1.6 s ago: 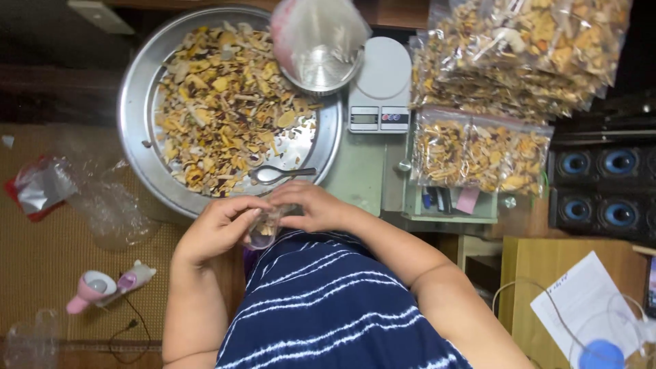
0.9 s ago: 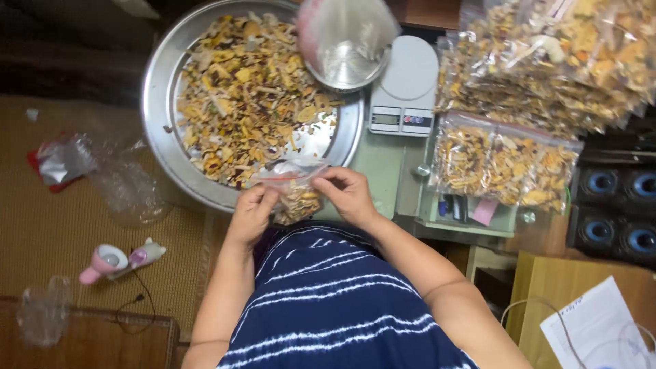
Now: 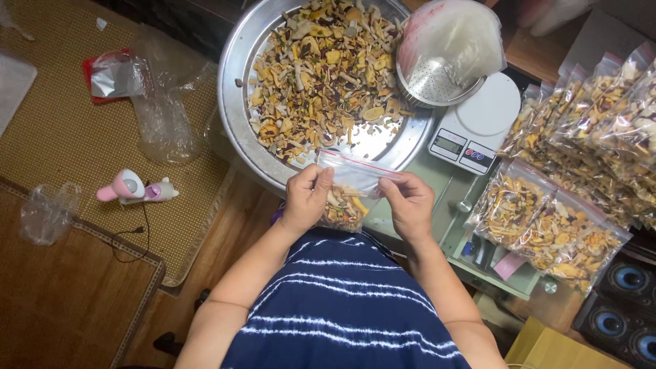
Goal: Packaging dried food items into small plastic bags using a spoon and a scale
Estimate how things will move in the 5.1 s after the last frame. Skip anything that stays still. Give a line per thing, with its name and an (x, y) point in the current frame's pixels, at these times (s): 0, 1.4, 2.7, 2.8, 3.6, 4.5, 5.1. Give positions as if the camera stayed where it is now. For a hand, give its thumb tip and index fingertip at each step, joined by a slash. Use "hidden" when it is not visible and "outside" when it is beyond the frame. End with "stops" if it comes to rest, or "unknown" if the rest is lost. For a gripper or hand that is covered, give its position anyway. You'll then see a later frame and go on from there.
filled zip bag of dried food: (351, 193) (355, 215) (422, 173) (443, 155) (486, 105) (359, 177) (346, 160)
left hand: (330, 170)/(328, 189) (357, 217)/(354, 202) (342, 193)/(337, 166) (339, 190)/(336, 170) (332, 191)/(332, 175) (352, 213)/(355, 192) (337, 180)/(334, 170)
right hand: (380, 181)/(384, 181) (360, 214)/(366, 204) (443, 174)/(443, 170) (465, 159)/(466, 154) (467, 155)/(482, 141) (396, 150)/(403, 135) (348, 184)/(351, 173)

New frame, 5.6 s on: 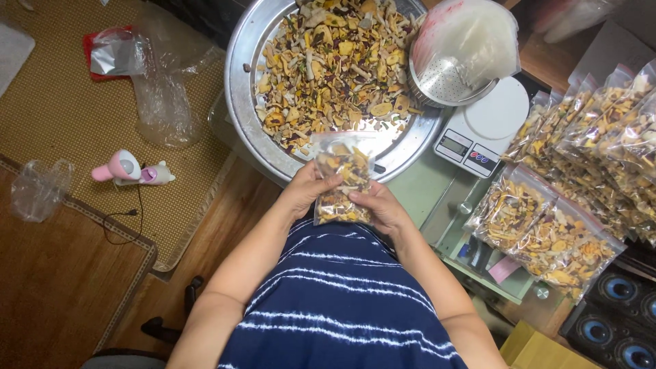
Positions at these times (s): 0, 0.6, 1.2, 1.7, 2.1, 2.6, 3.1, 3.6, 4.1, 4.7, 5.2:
filled zip bag of dried food: (341, 178) (336, 184) (340, 161) (328, 150) (337, 157) (428, 175) (553, 211) (532, 214) (547, 202) (554, 212) (554, 212)
left hand: (343, 181)/(336, 164) (337, 187)/(335, 175) (333, 183)/(337, 168) (326, 157)/(332, 146) (333, 144)/(341, 150) (391, 148)/(397, 156) (409, 160)/(412, 163) (418, 152)/(419, 156) (407, 144)/(408, 149) (408, 143)/(410, 146) (498, 197)/(517, 172)
right hand: (352, 194)/(352, 184) (341, 199)/(346, 192) (349, 179)/(356, 168) (330, 171)/(341, 158) (348, 174)/(354, 165) (434, 196)/(437, 185) (552, 232)/(557, 227) (529, 232)/(532, 229) (545, 192)/(563, 192) (510, 182)/(529, 176) (510, 180)/(528, 174)

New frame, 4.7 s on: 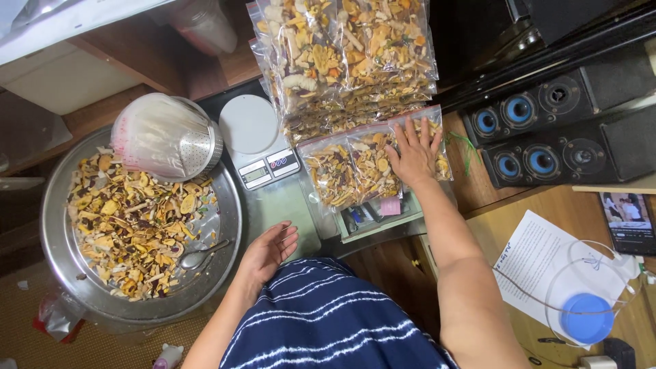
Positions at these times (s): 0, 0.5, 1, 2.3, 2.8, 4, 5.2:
left hand: (281, 226)/(288, 221) (375, 190)/(367, 155) (376, 183)/(372, 147) (318, 216)/(317, 205) (180, 288)/(175, 281) (176, 279)/(158, 269) outside
right hand: (386, 146)/(396, 124) (385, 146)/(394, 123) (383, 143)/(396, 121) (383, 138)/(396, 117) (272, 250)/(270, 234) (225, 263)/(218, 253) (133, 294)/(130, 291)

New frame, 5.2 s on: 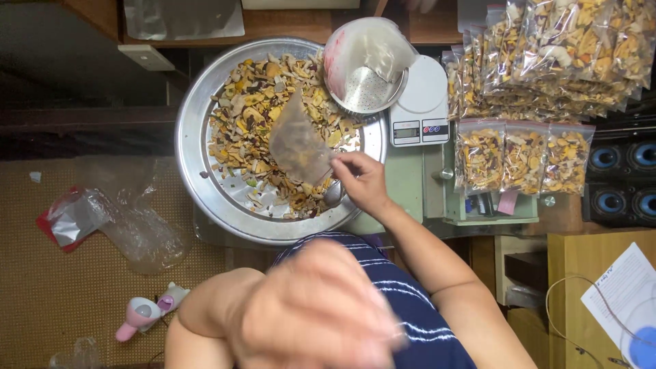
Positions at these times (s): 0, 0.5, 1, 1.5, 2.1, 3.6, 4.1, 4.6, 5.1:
small clear zip bag: (299, 141) (308, 180) (324, 170) (329, 166) (341, 185) (281, 200) (287, 191) (271, 201) (279, 202)
dark metal spoon: (335, 189) (335, 189) (335, 189) (335, 189) (335, 189) (335, 189) (335, 189) (350, 182) (354, 184)
left hand: (346, 287)/(364, 260) outside (343, 215)/(328, 195) (336, 201)/(328, 192) (317, 202)/(317, 196) (305, 224)/(299, 207) (288, 215)/(296, 199) (273, 216)/(274, 201) (283, 213)/(285, 197)
right hand: (334, 163)/(332, 159) (335, 186)/(332, 183) (343, 182)/(341, 180) (335, 191)/(335, 184) (324, 209)/(325, 200) (312, 207)/(308, 203) (316, 211)/(311, 205) (354, 161)/(362, 153) (357, 161)/(362, 152)

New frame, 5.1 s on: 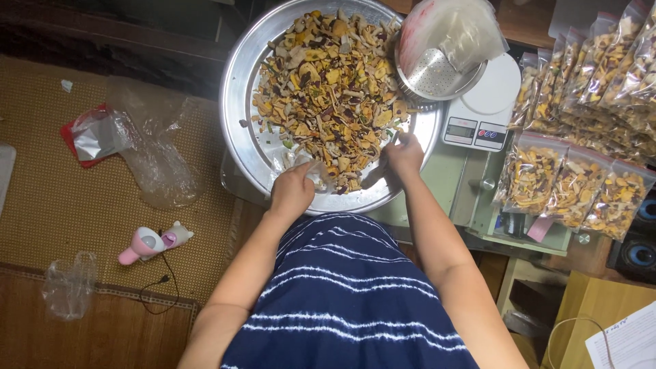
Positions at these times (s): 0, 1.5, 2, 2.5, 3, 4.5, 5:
small clear zip bag: (303, 169) (292, 178) (315, 177) (283, 167) (279, 169) (320, 173) (292, 173)
dark metal spoon: (379, 170) (371, 165) (349, 170) (351, 183) (335, 185) (336, 165) (359, 195)
left hand: (305, 181)/(310, 165) (312, 174)/(314, 157) (321, 167)/(322, 151) (264, 167)/(271, 144) (256, 171)/(262, 146) (312, 163)/(316, 147) (274, 167)/(279, 146)
right hand: (390, 148)/(398, 140) (404, 153)/(395, 157) (364, 171)/(358, 164) (381, 167)/(373, 172) (359, 171)/(355, 172) (353, 180)/(348, 170) (383, 175)/(378, 179)

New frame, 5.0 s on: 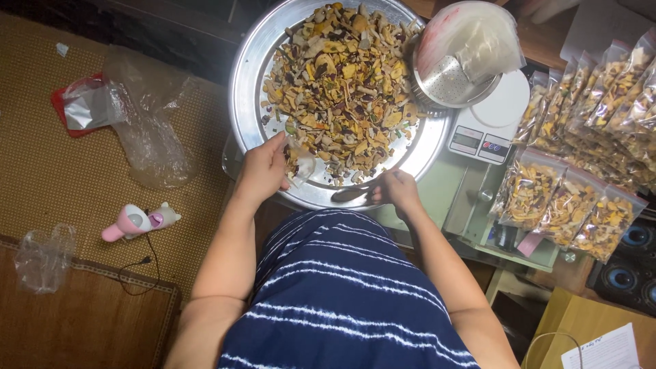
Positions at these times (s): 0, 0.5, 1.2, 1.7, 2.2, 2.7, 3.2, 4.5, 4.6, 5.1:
small clear zip bag: (297, 164) (301, 164) (322, 165) (322, 167) (315, 163) stops
dark metal spoon: (359, 192) (355, 164) (378, 153) (343, 160) (386, 189) (381, 168) (378, 156) (368, 170) (359, 186) (350, 186)
left hand: (280, 156)/(286, 136) (286, 152)/(287, 140) (317, 152)/(317, 139) (315, 150)/(315, 137) (303, 151)/(304, 136) (302, 153)/(304, 139) (307, 152)/(308, 139) (305, 149)/(306, 138) stops
right hand: (385, 174)/(379, 176) (381, 157)/(376, 159) (412, 153)/(402, 150) (360, 179)/(354, 167) (420, 167)/(411, 173) (402, 153)/(400, 157) (409, 148)/(401, 148) (401, 160)/(392, 162) (390, 167)/(385, 170) (377, 174)/(374, 175)

